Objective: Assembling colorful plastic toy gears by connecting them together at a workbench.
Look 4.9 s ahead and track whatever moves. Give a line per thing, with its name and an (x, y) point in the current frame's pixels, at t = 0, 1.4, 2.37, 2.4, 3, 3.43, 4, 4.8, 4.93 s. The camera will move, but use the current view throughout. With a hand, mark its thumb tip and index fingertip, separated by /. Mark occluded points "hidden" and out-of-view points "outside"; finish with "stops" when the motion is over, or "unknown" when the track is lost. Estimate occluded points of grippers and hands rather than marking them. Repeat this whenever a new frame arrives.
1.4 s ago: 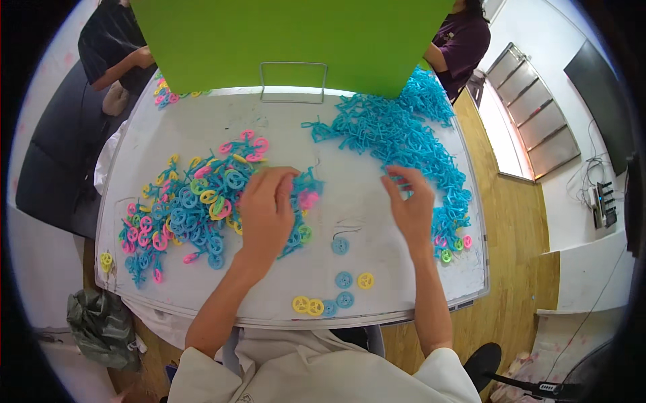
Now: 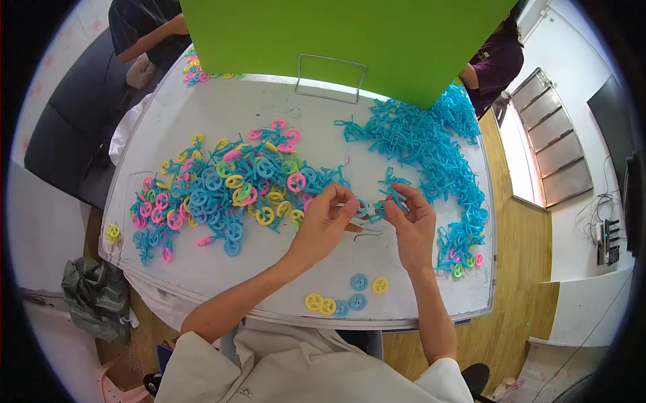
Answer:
blue plastic wheel: (361, 209) (356, 210) (353, 210) (353, 209) (424, 214) hidden hidden (360, 231) (360, 226)
blue plastic wheel: (358, 282) (358, 282) (358, 282) (358, 282) (360, 282) (358, 211) (347, 211) (355, 205) (356, 205)
teal plastic toy frame: (387, 206) (377, 212) (374, 208) (373, 206) (425, 190) (388, 204) (372, 214) stops
left hand: (358, 201)/(355, 202) (349, 206)/(356, 200) (345, 206)/(352, 200) (346, 206)/(352, 199) (360, 276)/(365, 266) (361, 213)/(356, 205) (342, 211)/(339, 203) (348, 202)/(350, 197) (347, 201)/(352, 195)
right hand: (386, 203)/(390, 188) (370, 216)/(371, 214) (369, 209)/(369, 209) (369, 207)/(370, 206) (424, 186)/(417, 172) (384, 202)/(382, 199) (360, 212)/(362, 209) (363, 214)/(365, 199) (367, 213)/(367, 204)

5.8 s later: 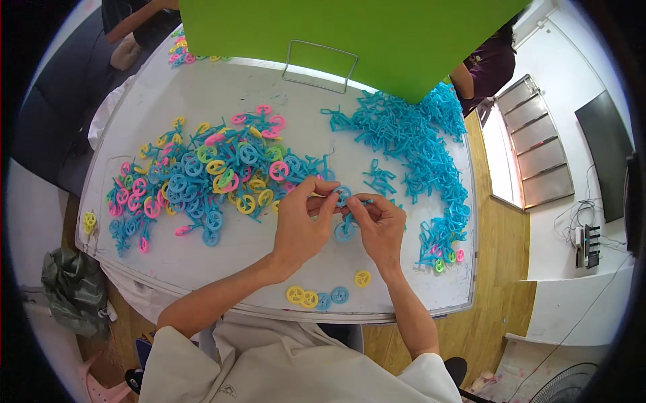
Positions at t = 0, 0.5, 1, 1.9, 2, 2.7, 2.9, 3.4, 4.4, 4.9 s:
blue plastic wheel: (344, 232) (318, 217) hidden hidden hidden hidden hidden hidden hidden hidden
blue plastic wheel: (342, 195) (324, 184) hidden hidden hidden hidden hidden hidden hidden hidden
yellow plastic wheel: (362, 278) (362, 278) (362, 278) (345, 202) (344, 205) (342, 202) (343, 202) (338, 200) (342, 197) (361, 207)
teal plastic toy frame: (352, 208) (330, 200) hidden hidden hidden hidden hidden hidden hidden hidden
teal plastic toy frame: hidden hidden (399, 211) (370, 209) (365, 206) (365, 202) (365, 201) (359, 200) (365, 200) (368, 191)
left hand: (336, 196)/(337, 190) (320, 177)/(326, 174) (341, 230)/(352, 221) (345, 198)/(341, 197) (343, 200)/(339, 198) (337, 200)/(334, 197) (332, 199)/(331, 195) (323, 204)/(329, 196) (333, 201)/(337, 193) (343, 210)/(349, 197)
right hand: (350, 202)/(349, 198) (363, 200)/(362, 181) (394, 217)/(404, 206) (363, 218)/(364, 204) (361, 216)/(362, 201) (357, 205)/(355, 206) (362, 201)/(355, 203) (356, 199)/(351, 203) (360, 197)/(358, 202) (371, 192)/(369, 170)

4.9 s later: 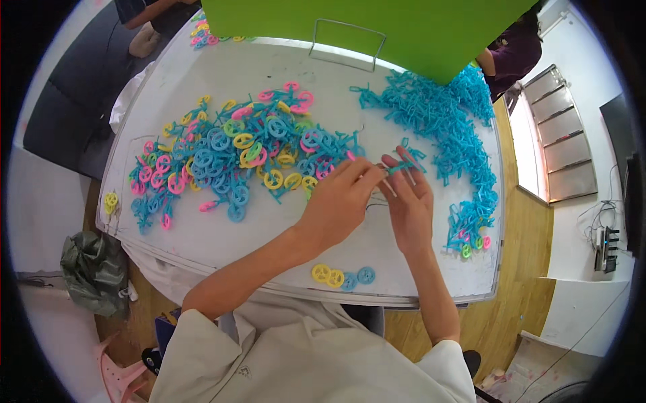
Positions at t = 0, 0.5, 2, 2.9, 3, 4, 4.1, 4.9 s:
yellow plastic wheel: (392, 184) (413, 196) (377, 199) (372, 196) (374, 202) hidden hidden hidden
yellow plastic wheel: (321, 273) (343, 245) (372, 166) (369, 174) (368, 177) hidden hidden hidden
yellow plastic wheel: (335, 278) (335, 278) (335, 278) (335, 278) (335, 278) (335, 278) (358, 269) (361, 178)
teal plastic toy frame: (400, 167) (418, 174) (384, 178) (384, 183) (381, 185) hidden hidden hidden
teal plastic toy frame: hidden hidden (415, 164) (415, 164) (415, 164) (430, 169) (429, 167) (387, 184)
left hand: (373, 187)/(380, 173) (338, 248)/(346, 241) (366, 164)/(370, 157) (363, 171)/(369, 166) (364, 169)/(370, 166) (360, 258)/(367, 244) (356, 271)/(362, 257) (360, 179)/(357, 174)
right hand: (402, 170)/(400, 148) (411, 164)/(395, 157) (380, 182)/(384, 167) (379, 185)/(379, 175) (378, 189)/(378, 175) (429, 161)/(424, 160) (425, 160)/(418, 160) (378, 190)/(376, 188)

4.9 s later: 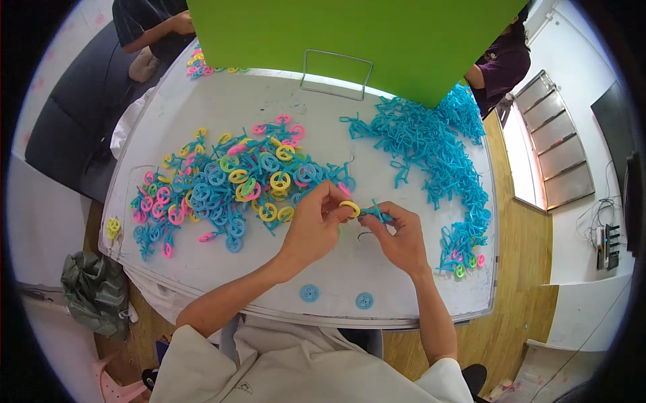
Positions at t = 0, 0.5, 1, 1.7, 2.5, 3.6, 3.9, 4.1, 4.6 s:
yellow plastic wheel: (349, 210) (354, 215) (350, 206) (354, 205) (356, 210) (349, 216) (380, 219) (466, 208) (490, 203)
teal plastic toy frame: (376, 213) (376, 217) (367, 210) (376, 207) (371, 214) (360, 227) (380, 210) (475, 196) (498, 185)
left hand: (349, 210)/(346, 205) (347, 216)/(346, 213) (353, 210)/(355, 199) (350, 201)/(354, 194) (352, 205)/(357, 199) (345, 203)/(348, 202) (370, 189)/(375, 188) (438, 209)/(443, 202) (465, 259)/(473, 254)
right hand: (368, 219)/(366, 216) (358, 225)/(354, 233) (365, 219)/(370, 191) (365, 218)/(373, 196) (367, 218)/(370, 208) (360, 225)/(359, 212) (384, 217)/(386, 198) (474, 200)/(471, 192) (506, 189)/(496, 182)

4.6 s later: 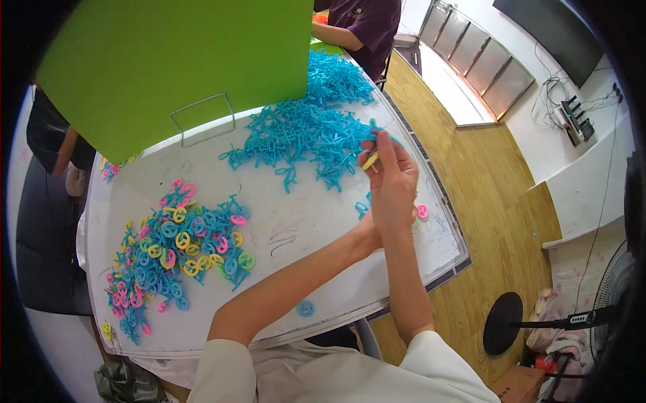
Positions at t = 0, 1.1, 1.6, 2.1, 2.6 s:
yellow plastic wheel: (370, 160) (420, 154) (398, 155) (251, 216) (249, 227)
teal plastic toy frame: (378, 136) (427, 127) (406, 132) (285, 211) (274, 225)
left hand: (408, 219)/(415, 210) (396, 211)/(396, 208) (391, 212)/(398, 206) (242, 212)/(249, 204) (248, 225)/(248, 219)
right hand: (386, 135)/(373, 134) (442, 136)/(430, 131) (412, 135)/(403, 133) (283, 216)/(288, 207) (272, 232)/(269, 224)

